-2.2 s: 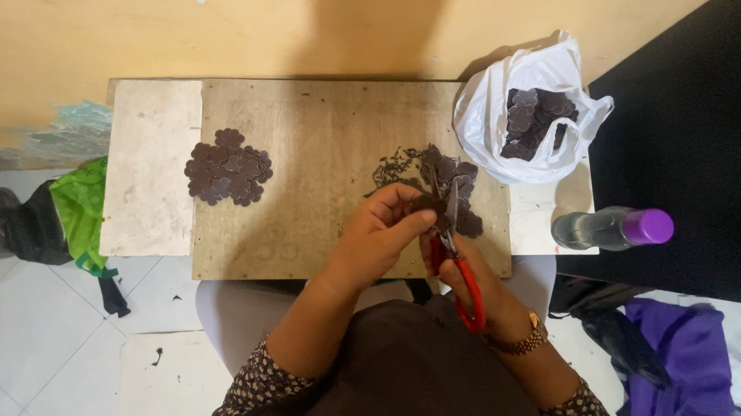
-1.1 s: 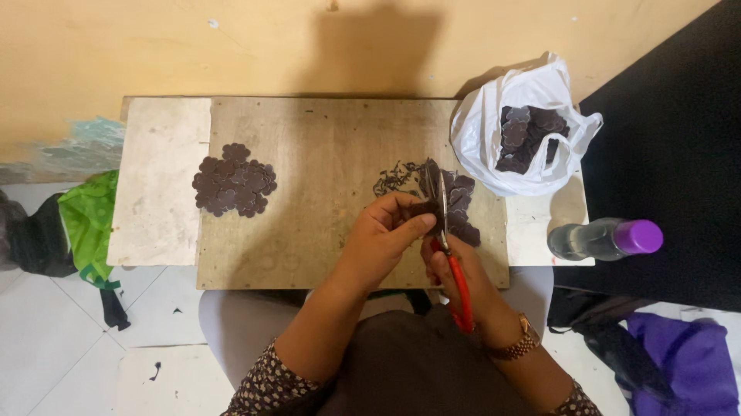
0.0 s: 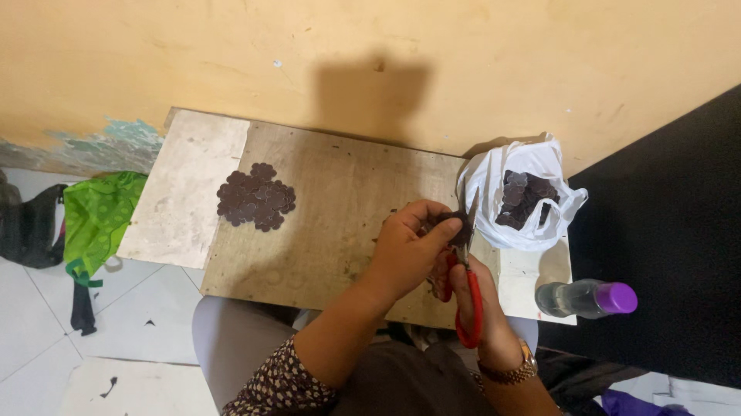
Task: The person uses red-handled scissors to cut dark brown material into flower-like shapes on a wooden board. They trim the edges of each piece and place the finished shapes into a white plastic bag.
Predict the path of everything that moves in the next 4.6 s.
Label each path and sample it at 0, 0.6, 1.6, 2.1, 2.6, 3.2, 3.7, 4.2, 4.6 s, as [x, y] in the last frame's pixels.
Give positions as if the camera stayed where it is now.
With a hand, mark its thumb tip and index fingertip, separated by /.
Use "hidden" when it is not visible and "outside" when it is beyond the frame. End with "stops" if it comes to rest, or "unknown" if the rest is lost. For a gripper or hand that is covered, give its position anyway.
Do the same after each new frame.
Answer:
dark brown flower-shaped piece: [455, 226] [458, 226] [460, 216] [464, 217] [461, 215] [455, 209] [453, 211] stops
left hand: [456, 223]/[454, 222] [458, 225]/[457, 221] [465, 217]/[467, 212] [470, 226]/[467, 213] [464, 221]/[461, 211] [458, 213]/[457, 208] [455, 220]/[455, 206] [457, 224]/[454, 205] [456, 226]/[446, 198]
right hand: [460, 264]/[438, 270] [466, 266]/[453, 285] [472, 267]/[460, 283] [477, 264]/[453, 276] [474, 264]/[458, 282] [472, 263]/[459, 287] [466, 273]/[442, 276] [464, 272]/[452, 284] [469, 272]/[461, 290]

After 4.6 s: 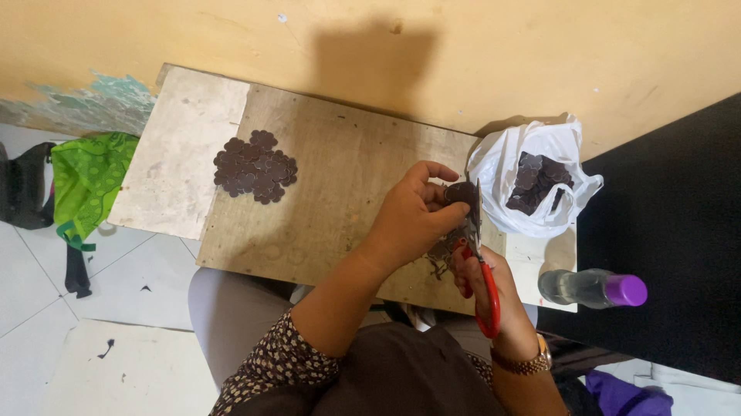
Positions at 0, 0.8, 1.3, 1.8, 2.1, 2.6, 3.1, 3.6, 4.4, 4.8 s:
dark brown flower-shaped piece: [461, 198] [455, 201] [458, 205] [467, 214] [470, 217] [464, 220] [472, 227] [470, 225] [469, 222] [465, 222]
left hand: [463, 208]/[454, 179] [454, 211]/[445, 179] [459, 213]/[453, 199] [467, 219]/[462, 215] [468, 219]/[468, 212] [461, 218]/[461, 220] [472, 230]/[467, 228] [469, 229]/[468, 226] [468, 222]/[467, 220] [462, 221]/[463, 218]
right hand: [472, 256]/[462, 273] [461, 260]/[454, 272] [467, 259]/[456, 275] [474, 262]/[448, 266] [479, 264]/[448, 265] [474, 275]/[444, 272] [476, 268]/[445, 265] [477, 262]/[451, 272] [476, 266]/[448, 273] [470, 267]/[456, 279]

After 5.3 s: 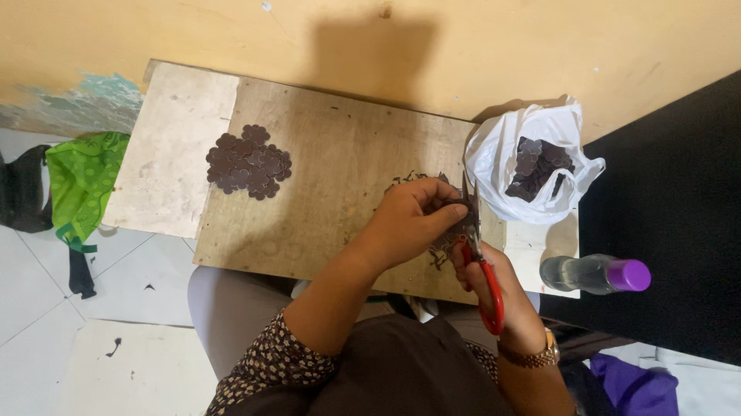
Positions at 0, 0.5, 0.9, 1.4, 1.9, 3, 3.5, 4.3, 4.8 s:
red-handled scissors: [476, 247] [478, 246] [476, 246] [472, 250] [472, 248] [474, 248] [472, 245] [463, 255] [463, 255]
dark brown flower-shaped piece: [463, 210] [464, 209] [458, 207] [459, 213] [462, 211] [453, 211] [432, 202] [441, 210] [444, 210]
left hand: [462, 211]/[461, 209] [464, 210]/[462, 209] [458, 208]/[457, 204] [461, 210]/[460, 208] [465, 208]/[464, 206] [453, 210]/[451, 208] [439, 208]/[439, 194] [446, 216]/[435, 191] [450, 215]/[436, 194]
right hand: [468, 259]/[459, 269] [471, 255]/[463, 269] [469, 252]/[460, 269] [466, 265]/[446, 259] [469, 258]/[451, 265] [465, 257]/[460, 274] [450, 256]/[448, 258] [445, 271]/[443, 268] [455, 262]/[444, 270]

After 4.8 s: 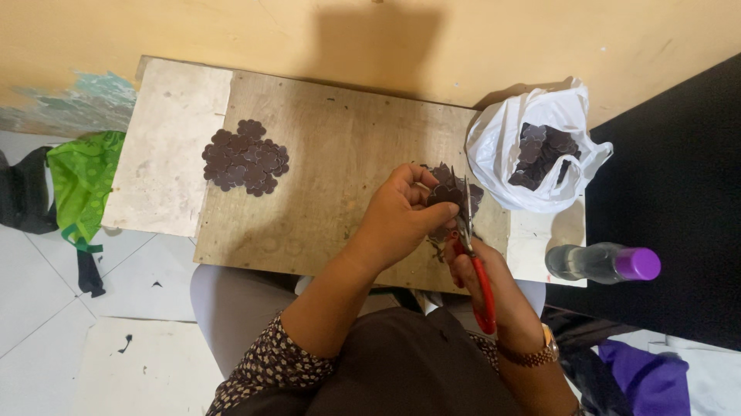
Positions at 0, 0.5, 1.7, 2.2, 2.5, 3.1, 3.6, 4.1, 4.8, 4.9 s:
left hand: [452, 207]/[437, 185] [446, 210]/[433, 184] [443, 214]/[433, 191] [444, 213]/[436, 197] [447, 214]/[442, 206] [451, 214]/[443, 206] [450, 218]/[446, 211] [454, 212]/[448, 207] stops
right hand: [458, 254]/[447, 262] [457, 257]/[454, 268] [453, 263]/[454, 275] [450, 266]/[446, 270] [450, 272]/[441, 265] [453, 267]/[441, 266] [449, 267]/[441, 262] [457, 262]/[437, 267] [457, 272]/[444, 268] [462, 269]/[445, 268]

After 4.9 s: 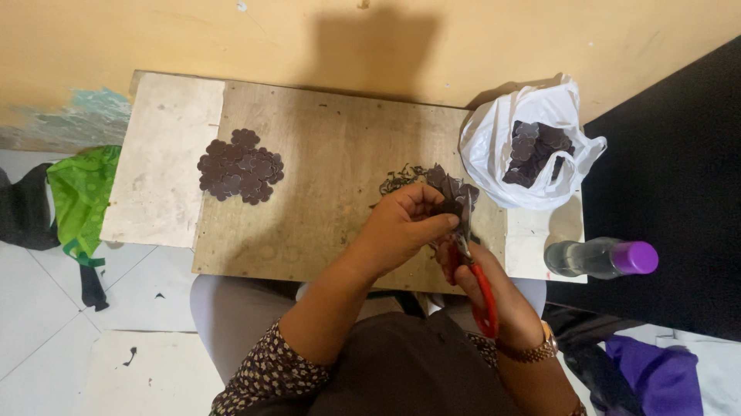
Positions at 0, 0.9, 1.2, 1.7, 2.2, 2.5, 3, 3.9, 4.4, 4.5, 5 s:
left hand: [452, 220]/[449, 212] [457, 218]/[454, 212] [458, 215]/[457, 209] [452, 212]/[452, 206] [452, 213]/[454, 209] [453, 210]/[454, 209] [450, 210]/[449, 205] [443, 207]/[443, 201] stops
right hand: [461, 270]/[444, 269] [465, 263]/[443, 257] [462, 255]/[439, 251] [457, 263]/[437, 255] [462, 262]/[437, 252] [455, 251]/[439, 247] [462, 262]/[441, 261] [454, 250]/[440, 258] [453, 264]/[441, 267] [454, 265]/[441, 269] [451, 259]/[445, 270]

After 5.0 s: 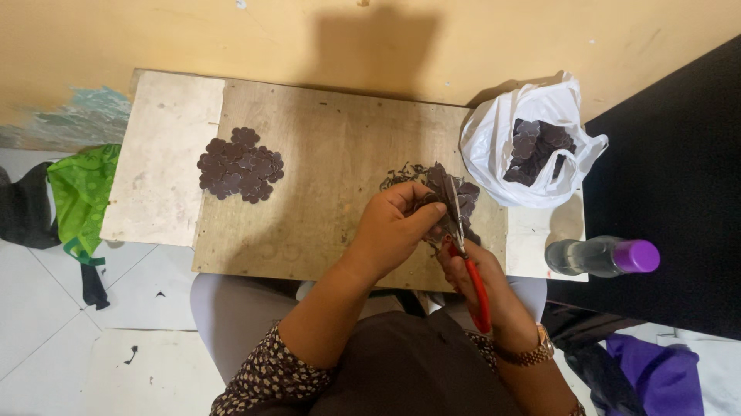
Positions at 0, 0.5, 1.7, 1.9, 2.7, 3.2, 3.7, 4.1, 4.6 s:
left hand: [439, 207]/[440, 206] [432, 203]/[439, 196] [439, 208]/[427, 194] [439, 210]/[427, 194] [439, 211]/[430, 196] [436, 214]/[427, 196] [433, 221]/[424, 201] stops
right hand: [451, 257]/[445, 269] [447, 257]/[442, 259] [446, 262]/[440, 267] [448, 268]/[438, 265] [447, 260]/[444, 271] [447, 263]/[450, 275] [444, 272]/[441, 274] [446, 267]/[447, 277] [449, 274]/[446, 277]

